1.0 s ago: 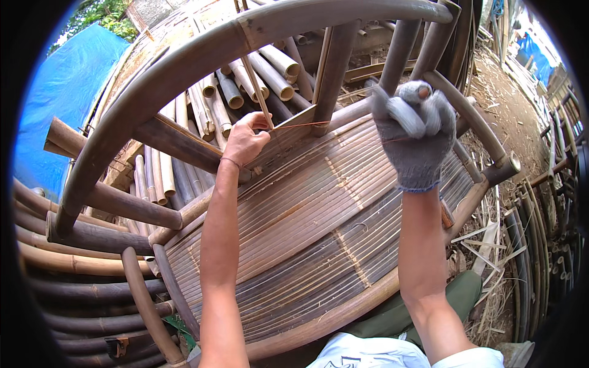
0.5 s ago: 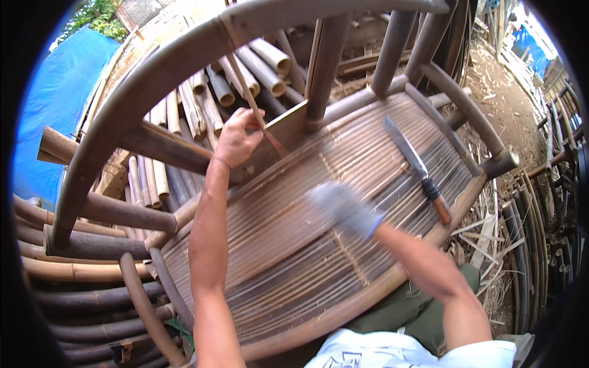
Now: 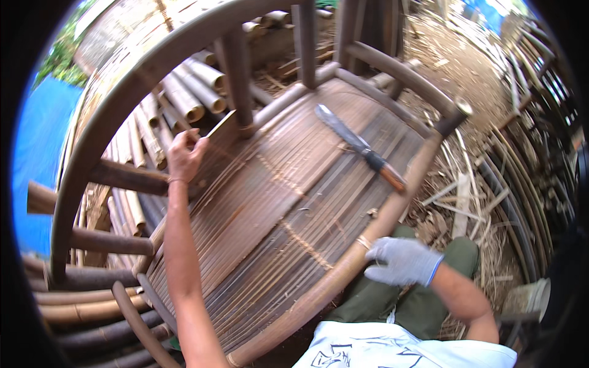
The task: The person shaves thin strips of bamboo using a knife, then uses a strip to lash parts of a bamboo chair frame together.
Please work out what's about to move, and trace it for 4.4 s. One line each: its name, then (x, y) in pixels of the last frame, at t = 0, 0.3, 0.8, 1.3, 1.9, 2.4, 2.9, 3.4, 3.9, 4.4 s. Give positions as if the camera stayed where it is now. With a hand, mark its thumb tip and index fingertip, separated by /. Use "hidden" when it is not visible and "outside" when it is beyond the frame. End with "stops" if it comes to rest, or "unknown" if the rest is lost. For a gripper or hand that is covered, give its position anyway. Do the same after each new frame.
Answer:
large knife with wooden handle: (363, 150) (378, 149) (527, 204) (487, 279) (441, 239) (475, 207) (456, 219) (455, 229) (448, 223) (454, 211)
flat pale bamboo slat: (457, 211) (457, 211) (457, 211) (470, 209) (470, 208) (464, 234) (476, 229) (466, 251) (461, 233) (458, 246)
left hand: (203, 138)/(196, 131) (236, 132)/(216, 116) (429, 207)/(424, 205) (438, 204)/(437, 202) (441, 239)/(437, 239) (438, 270)/(434, 263) (450, 263)/(443, 256) (445, 243)/(442, 237) (433, 264)/(429, 260) (429, 282)/(427, 274)
right hand: (372, 260)/(372, 241) (384, 157)/(384, 146) (516, 225)/(517, 220) (484, 286)/(485, 283) (452, 245)/(454, 243) (475, 218)/(468, 227) (462, 233)/(459, 238) (456, 239)/(452, 246) (456, 240)/(457, 241) (461, 226)/(458, 234)

